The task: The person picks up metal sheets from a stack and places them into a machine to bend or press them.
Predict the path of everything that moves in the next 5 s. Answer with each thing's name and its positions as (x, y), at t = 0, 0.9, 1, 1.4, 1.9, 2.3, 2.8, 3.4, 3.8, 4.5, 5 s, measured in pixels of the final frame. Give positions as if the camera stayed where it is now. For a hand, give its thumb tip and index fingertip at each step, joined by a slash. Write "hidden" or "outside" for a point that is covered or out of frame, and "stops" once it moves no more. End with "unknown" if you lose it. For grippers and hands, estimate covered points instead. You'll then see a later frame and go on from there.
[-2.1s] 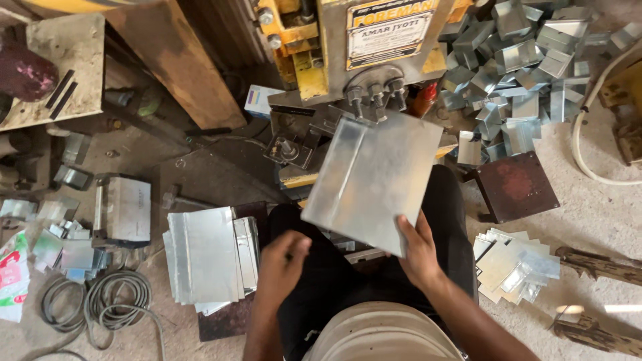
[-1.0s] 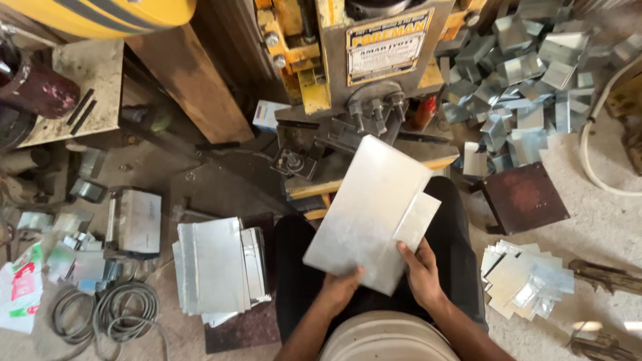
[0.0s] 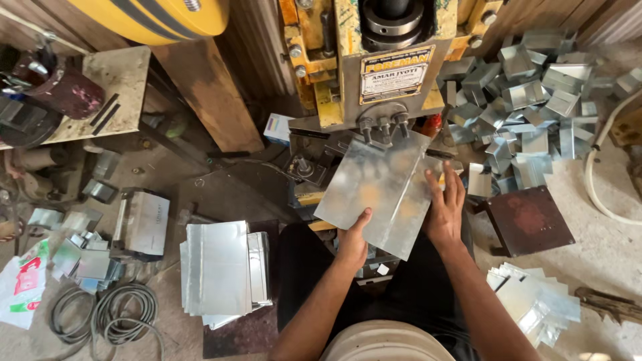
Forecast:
flat galvanized metal sheet: (377, 193) (390, 186) (390, 179) (394, 178) (377, 209) (384, 186) (403, 186) hidden hidden (556, 337) (556, 337)
flat galvanized metal sheet: (219, 268) (219, 268) (219, 268) (219, 268) (219, 268) (219, 268) (219, 268) (221, 271) (219, 268) (388, 224) (399, 188)
left hand: (368, 212)/(360, 200) (403, 300)/(408, 251) (377, 246)/(395, 208) (369, 221)/(393, 206) (367, 254)/(368, 241) (372, 211)/(362, 198) (376, 218)/(375, 205) (217, 259)/(182, 265) (215, 258)/(175, 264) (352, 201)/(342, 189) (374, 247)/(368, 216)
right hand: (438, 199)/(430, 171) (421, 193)/(411, 187) (421, 183)/(410, 178) (439, 188)/(412, 181) (417, 234)/(409, 222) (413, 193)/(409, 181) (438, 195)/(438, 192) (537, 272)/(533, 272) (546, 266)/(539, 265) (399, 263)/(397, 260) (416, 207)/(405, 201)

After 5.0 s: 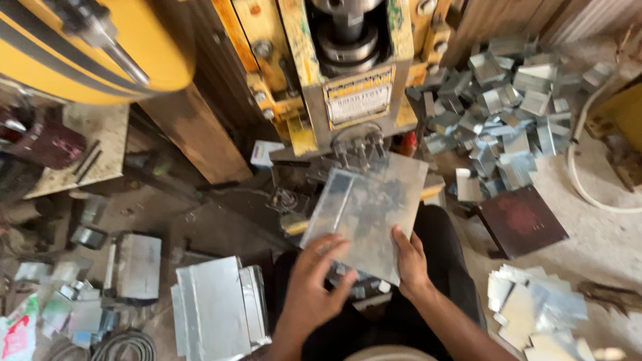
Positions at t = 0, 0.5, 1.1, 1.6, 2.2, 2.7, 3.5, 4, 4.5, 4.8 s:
flat galvanized metal sheet: (366, 216) (370, 216) (362, 248) (359, 219) (384, 248) (368, 213) (364, 239) (364, 217) (364, 213) (398, 215)
left hand: (354, 273)/(345, 243) (359, 252)/(378, 234) (363, 291)/(351, 269) (359, 242)/(351, 231) (322, 339)/(376, 307) (379, 322)/(392, 280) (347, 288)/(338, 264) (361, 249)/(357, 234) (362, 238)/(358, 223) (312, 265)/(309, 245)
right hand: (397, 225)/(388, 220) (418, 229)/(393, 227) (403, 251)/(399, 241) (425, 211)/(424, 194) (409, 268)/(417, 254) (394, 213)/(390, 207) (403, 259)/(388, 252) (397, 229)/(389, 221) (398, 216)/(393, 208) (454, 224)/(448, 210)

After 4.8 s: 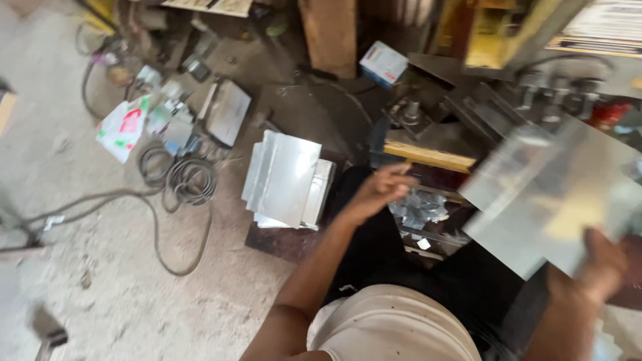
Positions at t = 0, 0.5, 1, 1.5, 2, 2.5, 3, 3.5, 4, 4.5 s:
flat galvanized metal sheet: (552, 196) hidden hidden hidden hidden outside outside outside outside hidden
flat galvanized metal sheet: (286, 176) (286, 176) (291, 176) (293, 183) (289, 185) (350, 185) (489, 201) (509, 174) (470, 194) (493, 171)
left hand: (402, 191)/(405, 169) (281, 173)/(247, 171) (278, 175)/(246, 171) (331, 202)/(295, 181) (329, 214)/(303, 183) (290, 216)/(303, 184) (428, 177)/(435, 149) (447, 221)/(494, 200) (429, 231)/(438, 210) (474, 197)/(473, 179)
right hand: (592, 238)/(593, 219) (636, 339)/(635, 328) outside/(641, 299) (589, 267)/(590, 262) (557, 233)/(552, 228) (503, 244)/(484, 232) (500, 240)/(509, 225) (532, 198)/(533, 184) (491, 236)/(486, 219) (549, 183)/(539, 171)

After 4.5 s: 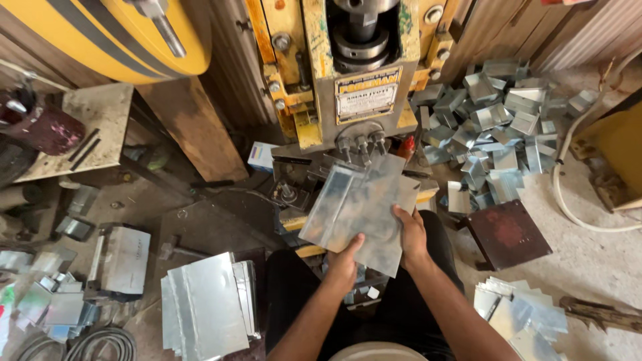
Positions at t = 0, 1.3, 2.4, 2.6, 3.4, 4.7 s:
flat galvanized metal sheet: (363, 213) (368, 197) (370, 217) (357, 219) (367, 213) (538, 350)
flat galvanized metal sheet: (208, 306) (208, 306) (208, 306) (208, 306) (208, 306) (219, 280)
left hand: (362, 238)/(357, 224) (388, 303)/(392, 254) (358, 261)/(366, 245) (339, 258)/(350, 252) (364, 241)/(360, 228) (180, 295)/(164, 280)
right hand: (400, 204)/(393, 197) (396, 200)/(391, 197) (415, 220)/(387, 213) (392, 240)/(383, 232) (398, 213)/(395, 204) (463, 250)/(460, 248)

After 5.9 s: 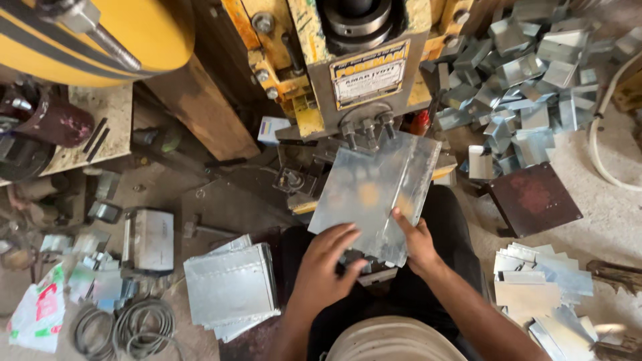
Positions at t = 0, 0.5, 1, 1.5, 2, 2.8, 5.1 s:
flat galvanized metal sheet: (376, 198) (374, 209) (378, 231) (380, 197) (393, 243) (391, 181) (526, 294)
left hand: (362, 263)/(357, 233) (362, 250)/(381, 232) (372, 275)/(368, 258) (377, 222)/(365, 210) (363, 327)/(396, 288) (375, 226)/(396, 205) (244, 292)/(223, 305)
right hand: (395, 211)/(389, 210) (439, 205)/(398, 208) (417, 238)/(415, 224) (442, 186)/(434, 173) (416, 247)/(424, 235) (425, 185)/(417, 178) (575, 277)/(568, 274)

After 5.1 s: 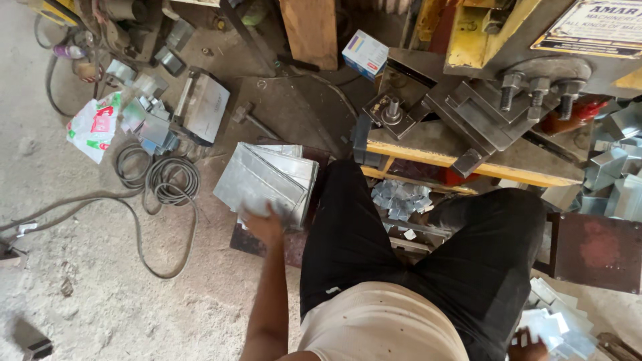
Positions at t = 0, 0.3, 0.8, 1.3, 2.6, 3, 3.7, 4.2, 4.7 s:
flat galvanized metal sheet: (261, 186) (263, 189) (255, 187) (271, 87) (495, 183) (493, 178) (445, 209) (478, 177) (496, 215)
left hand: (272, 200)/(249, 203) (261, 215)/(248, 218) (252, 210)/(245, 214) (352, 123)/(343, 133) (446, 241)/(456, 216) (436, 224)/(476, 208) (411, 233)/(400, 213) (455, 188)/(439, 167) (418, 288)/(467, 264)
right hand: (620, 347)/(611, 339) (591, 266)/(589, 266) (427, 212)/(423, 211) (452, 187)/(449, 184) (511, 201)/(507, 188) (520, 195)/(514, 180) (481, 234)/(481, 217) (551, 194)/(551, 176) (486, 241)/(497, 232)

